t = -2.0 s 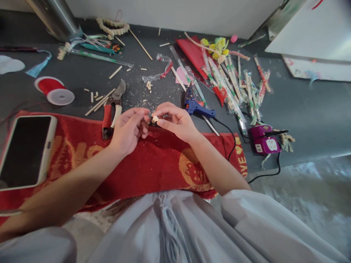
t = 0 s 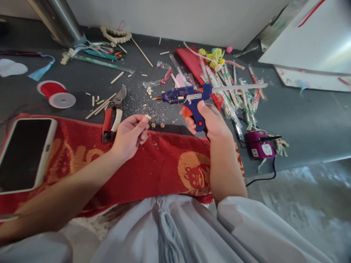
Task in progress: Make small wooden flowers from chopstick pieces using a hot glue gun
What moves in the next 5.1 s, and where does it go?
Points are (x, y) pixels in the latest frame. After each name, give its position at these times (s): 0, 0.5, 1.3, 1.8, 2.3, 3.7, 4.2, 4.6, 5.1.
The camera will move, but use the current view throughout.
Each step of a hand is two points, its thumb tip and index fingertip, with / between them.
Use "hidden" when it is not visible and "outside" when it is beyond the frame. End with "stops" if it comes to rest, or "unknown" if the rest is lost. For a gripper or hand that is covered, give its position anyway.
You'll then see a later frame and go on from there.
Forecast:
blue hot glue gun: (188, 98) (183, 107) (184, 108) (184, 108) (189, 104) (194, 115) stops
small wooden flower: (148, 117) (146, 116) (149, 118) (149, 118) (146, 117) (135, 112) (136, 112) (142, 116) (152, 123)
left hand: (151, 116)/(146, 123) (151, 118)/(145, 119) (151, 120)/(147, 120) (151, 121)/(147, 120) (149, 118)/(145, 119) (134, 112)/(135, 116) (135, 113)/(136, 117) (144, 116)/(143, 120) (154, 124)/(150, 123)
right hand: (202, 96)/(185, 116) (192, 104)/(186, 126) (192, 106)/(187, 126) (192, 105)/(186, 127) (196, 105)/(188, 123) (144, 106)/(146, 107) (147, 102)/(148, 105) (161, 122)/(161, 120) (156, 121)/(162, 117)

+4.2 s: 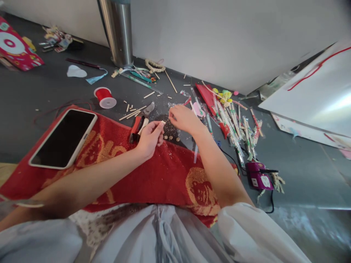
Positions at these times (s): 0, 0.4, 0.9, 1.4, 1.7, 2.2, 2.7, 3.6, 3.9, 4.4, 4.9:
small wooden flower: (163, 123) (169, 127) (177, 134) (175, 131) (178, 133) (178, 135) (178, 134) (175, 130) (171, 127) stops
left hand: (162, 123)/(163, 126) (171, 127)/(168, 130) (181, 135)/(175, 133) (180, 132)/(173, 131) (181, 134)/(175, 133) (182, 136)/(177, 135) (182, 136)/(176, 134) (179, 131)/(174, 132) (174, 127)/(170, 128) stops
right hand: (171, 117)/(170, 119) (181, 135)/(182, 134) (180, 133)/(184, 132) (182, 133)/(188, 132) (180, 134)/(185, 133) (179, 136)/(183, 135) (180, 135)/(184, 135) (195, 129)/(192, 128) (188, 133)/(186, 135) (180, 141)/(175, 143) (182, 138)/(179, 140)

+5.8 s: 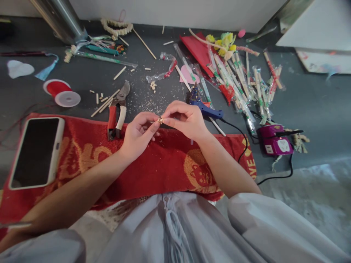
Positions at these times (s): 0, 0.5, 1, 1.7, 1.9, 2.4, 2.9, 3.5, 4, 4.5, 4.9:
right hand: (160, 121)/(161, 120) (162, 119)/(162, 119) (167, 118)/(164, 118) (166, 120)/(162, 121) (165, 120)/(162, 123) (161, 121)/(162, 122) (162, 121)/(161, 120) (162, 121)/(163, 125) (163, 123)/(164, 124) stops

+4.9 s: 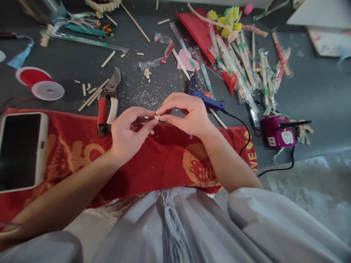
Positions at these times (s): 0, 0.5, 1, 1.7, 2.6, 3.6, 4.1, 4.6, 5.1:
blue hot glue gun: (200, 98) (200, 98) (200, 98) (200, 98) (203, 89) (210, 87) (207, 91) (204, 94) (204, 94)
small wooden flower: (157, 118) (156, 119) (156, 118) (155, 115) (154, 115) (150, 112) (151, 115) stops
left hand: (157, 121)/(155, 118) (157, 121)/(155, 120) (157, 120)/(154, 120) (155, 117)/(153, 116) (153, 116)/(151, 114) (149, 117)/(146, 112) (149, 118)/(150, 116) (150, 120)/(155, 119) (151, 120)/(153, 118)
right hand: (158, 118)/(156, 117) (157, 122)/(158, 120) (157, 121)/(157, 118) (192, 93)/(191, 91) (205, 99)/(206, 91) (219, 101)/(203, 118) (214, 105)/(203, 122) (209, 108)/(203, 122) (209, 107)/(204, 122)

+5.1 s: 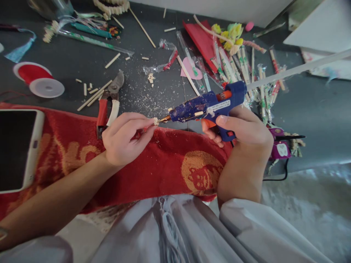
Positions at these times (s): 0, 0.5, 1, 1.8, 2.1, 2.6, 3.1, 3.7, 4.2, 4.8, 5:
right hand: (214, 119)/(207, 131) (213, 120)/(208, 132) (214, 119)/(211, 135) (215, 121)/(214, 137) (216, 120)/(215, 137) (214, 121)/(214, 137) (213, 121)/(212, 136) (213, 120)/(209, 134) (212, 122)/(211, 136) (210, 123)/(214, 139) (209, 123)/(215, 139)

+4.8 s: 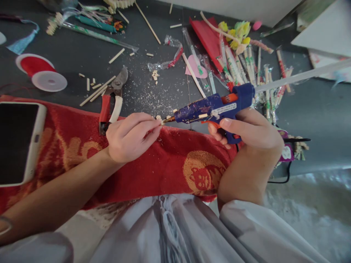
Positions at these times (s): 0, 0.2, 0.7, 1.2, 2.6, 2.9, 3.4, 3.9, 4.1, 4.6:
blue hot glue gun: (218, 108) (218, 108) (218, 108) (218, 109) (220, 98) (204, 109) (200, 102) stops
small wooden flower: (161, 122) (161, 123) (162, 123) (162, 122) (154, 114) (157, 116) (166, 126) (171, 135) stops
left hand: (158, 126)/(161, 127) (158, 126)/(162, 127) (158, 124)/(161, 127) (159, 123)/(159, 126) (154, 118)/(153, 114) (155, 119)/(156, 116) (164, 129)/(165, 126) (171, 136)/(176, 136) stops
right hand: (217, 122)/(219, 139) (216, 122)/(220, 139) (217, 122)/(217, 138) (215, 122)/(220, 140) (212, 110)/(216, 106) (207, 118)/(209, 107) (185, 126)/(189, 122) (170, 135)/(178, 136) stops

